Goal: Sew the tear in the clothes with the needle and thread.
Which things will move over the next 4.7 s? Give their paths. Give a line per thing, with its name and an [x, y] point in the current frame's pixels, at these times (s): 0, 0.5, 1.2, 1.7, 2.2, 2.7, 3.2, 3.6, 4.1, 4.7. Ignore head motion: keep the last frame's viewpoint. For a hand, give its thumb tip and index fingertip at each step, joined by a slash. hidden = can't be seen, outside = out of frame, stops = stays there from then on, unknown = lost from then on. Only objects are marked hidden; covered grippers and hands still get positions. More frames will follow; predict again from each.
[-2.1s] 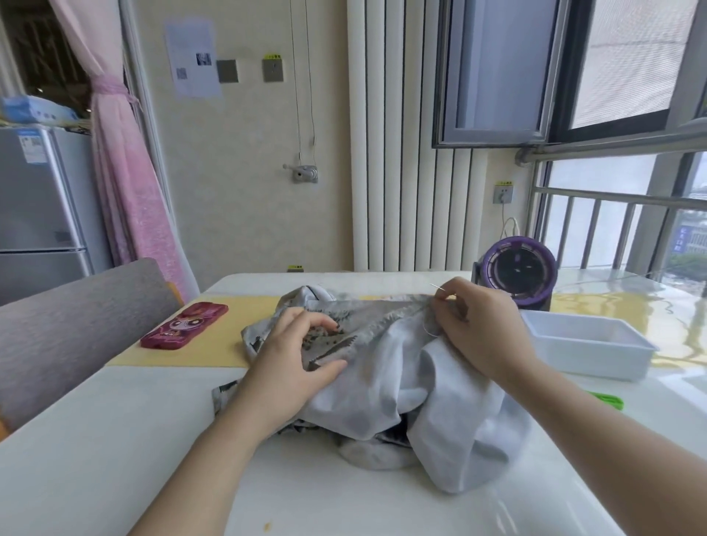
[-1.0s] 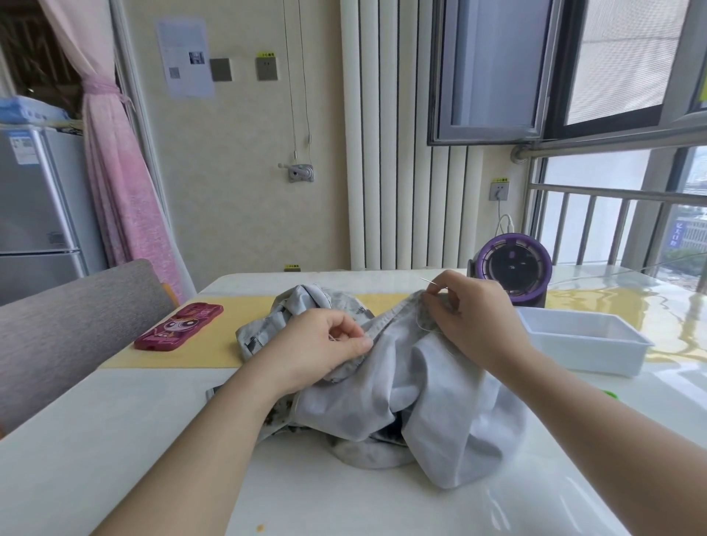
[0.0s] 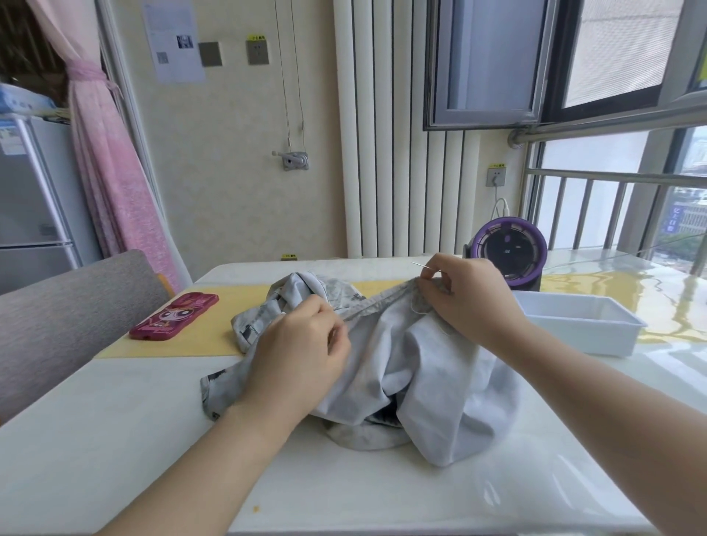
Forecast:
sewing needle with white thread: [428, 267] [420, 275] [407, 281] [414, 264] [401, 268] [386, 287] [393, 296] [395, 297] [371, 274] [382, 256]
left hand: [338, 323]/[335, 343] [315, 328]/[318, 304] [405, 311]/[396, 277] [397, 284]/[402, 284] [388, 289]/[392, 291] [380, 291]/[388, 292] [379, 291]/[383, 291] [385, 288]/[391, 289] [363, 274]/[370, 274] [383, 273]/[388, 274]
right hand: [421, 277]/[423, 276] [413, 292]/[415, 297] [402, 297]/[402, 299] [406, 280]/[413, 285] [397, 278]/[398, 282] [396, 286]/[396, 306] [405, 289]/[408, 312] [405, 292]/[406, 314] [371, 276]/[373, 283] [380, 264]/[377, 280]

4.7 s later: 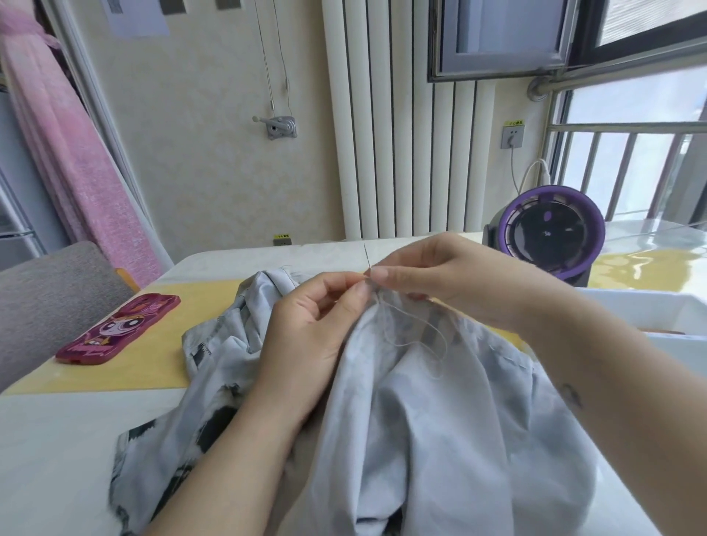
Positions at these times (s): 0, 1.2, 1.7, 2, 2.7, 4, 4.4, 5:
sewing needle with white thread: [368, 261] [363, 247] [372, 260] [376, 264] [400, 305] [365, 287] [355, 280] [408, 163]
left hand: [370, 287]/[379, 285] [367, 282]/[372, 284] [379, 311]/[384, 311] [380, 308]/[383, 313] [373, 307]/[377, 314] [358, 300]/[368, 300] [363, 292]/[370, 292] [341, 314]/[341, 323]
right hand: [362, 277]/[363, 296] [359, 251]/[377, 260] [379, 264]/[392, 273] [385, 269]/[396, 280] [409, 297]/[394, 308] [377, 278]/[362, 277] [356, 280]/[360, 288] [399, 212]/[398, 196]

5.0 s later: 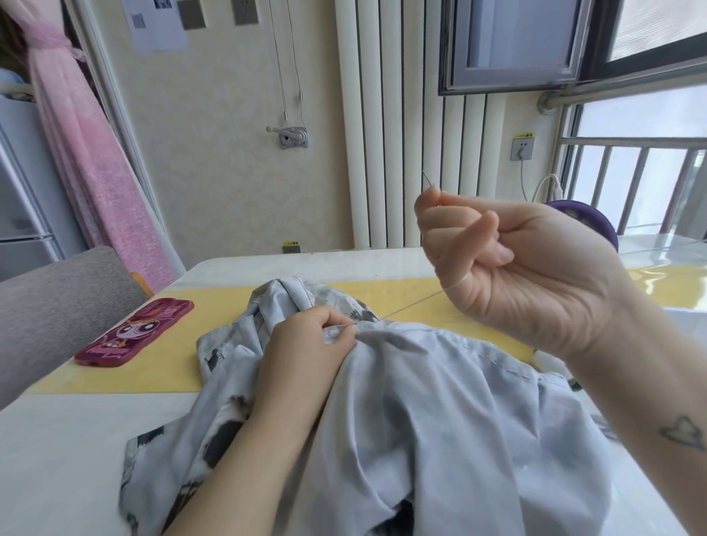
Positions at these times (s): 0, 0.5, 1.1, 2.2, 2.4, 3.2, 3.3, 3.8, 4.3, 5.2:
sewing needle with white thread: [428, 181] [422, 182] [377, 301] [377, 317] [377, 309] [361, 308] [358, 276] [397, 264] [447, 228] [401, 285]
left hand: [354, 323]/[355, 332] [347, 330]/[344, 339] [369, 309]/[374, 310] [361, 304]/[367, 306] [368, 300]/[377, 302] [351, 289]/[361, 288] [357, 290]/[367, 289] [378, 299]/[389, 297] [373, 297]/[384, 294] [379, 305]/[384, 305]
right hand: [418, 228]/[418, 213] [414, 223]/[421, 208] [385, 307]/[389, 321] [383, 324]/[381, 336] [380, 317]/[383, 314] [362, 336]/[358, 324] [364, 322]/[364, 316] [374, 273]/[366, 297] [436, 225]/[426, 244] [403, 281]/[377, 278]

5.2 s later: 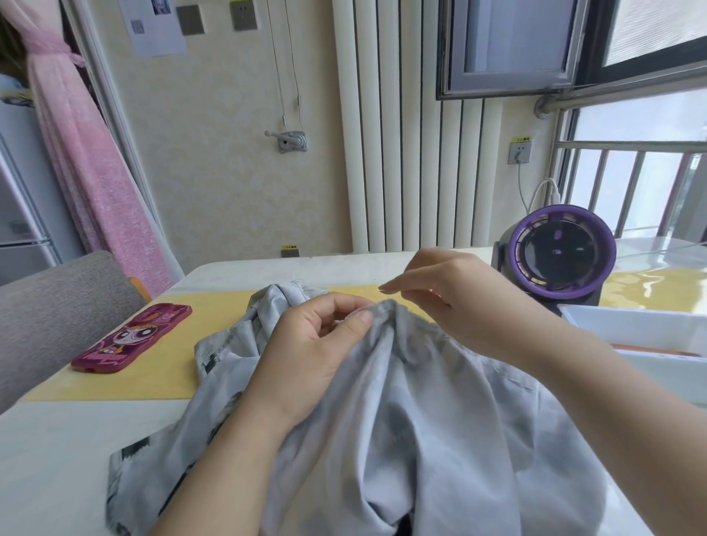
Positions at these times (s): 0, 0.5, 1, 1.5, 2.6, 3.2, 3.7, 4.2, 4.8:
sewing needle with white thread: [400, 291] [391, 297] [389, 297] [384, 299] [411, 212] [377, 318] [402, 269] [412, 274] [406, 262]
left hand: [377, 311]/[383, 311] [368, 310]/[377, 310] [374, 315]/[379, 309] [370, 320]/[378, 314] [351, 312]/[353, 310] [360, 311]/[362, 307] [356, 315]/[357, 312] [359, 307]/[364, 304] [359, 317]/[360, 317]
right hand: [402, 286]/[376, 283] [404, 300]/[391, 305] [405, 300]/[388, 307] [404, 300]/[384, 307] [413, 224]/[422, 223] [355, 328]/[368, 329] [391, 247]/[388, 267] [385, 284]/[379, 303] [406, 268]/[401, 302]

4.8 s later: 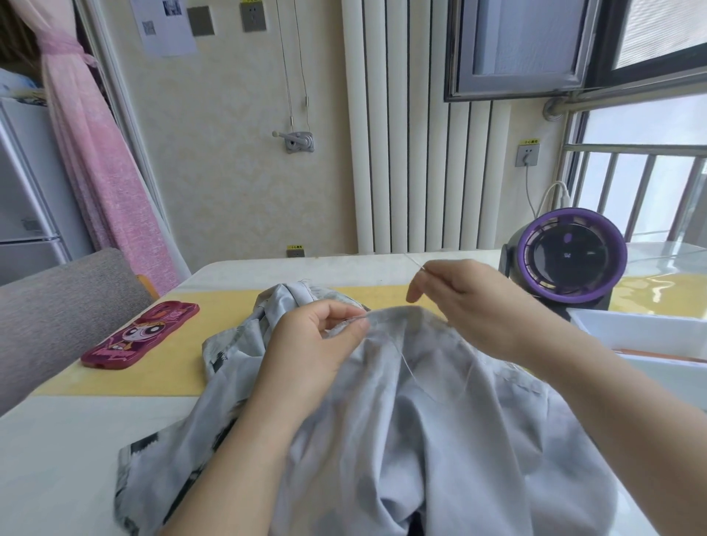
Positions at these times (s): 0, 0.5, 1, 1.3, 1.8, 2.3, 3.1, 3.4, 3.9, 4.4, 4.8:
sewing needle with white thread: [415, 263] [381, 327] [382, 332] [383, 326] [371, 314] [371, 289] [458, 251] [448, 247] [388, 269] [408, 324] [405, 323]
left hand: [367, 317]/[368, 317] [364, 314]/[368, 317] [366, 316]/[369, 318] [371, 317]/[376, 322] [357, 304]/[361, 304] [371, 303]/[381, 302] [389, 313]/[398, 310] [393, 319]/[400, 313] [395, 318]/[396, 315] [385, 324]/[391, 318] [382, 323]/[390, 318]
right hand: [416, 269]/[410, 303] [386, 325]/[417, 360] [389, 325]/[422, 360] [395, 322]/[422, 357] [375, 319]/[379, 329] [364, 323]/[376, 317] [447, 242]/[446, 248] [443, 241]/[442, 259] [395, 276]/[406, 290] [416, 322]/[406, 338] [421, 319]/[399, 334]

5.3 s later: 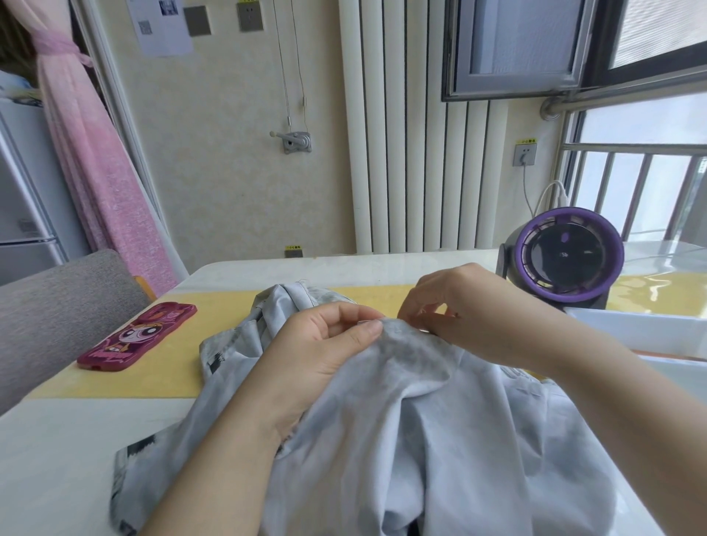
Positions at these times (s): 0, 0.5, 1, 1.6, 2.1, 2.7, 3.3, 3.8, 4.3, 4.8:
sewing needle with white thread: [398, 319] [383, 307] [369, 314] [389, 295] [409, 270] [394, 267] [399, 296] [407, 287] [382, 313] [383, 320]
left hand: [382, 327]/[390, 325] [374, 317]/[382, 313] [380, 315]/[377, 304] [358, 306]/[355, 296] [358, 308]/[354, 300] [348, 316]/[343, 308] [369, 307]/[369, 293] [369, 311]/[375, 321] [363, 305]/[372, 315] [363, 307]/[372, 317]
right hand: [413, 317]/[392, 329] [392, 295]/[378, 297] [365, 320]/[368, 324] [359, 315]/[371, 330] [371, 295]/[384, 311] [383, 272]/[388, 294] [360, 316]/[366, 312] [374, 322]/[392, 320] [395, 311]/[388, 344] [402, 323]/[396, 354]

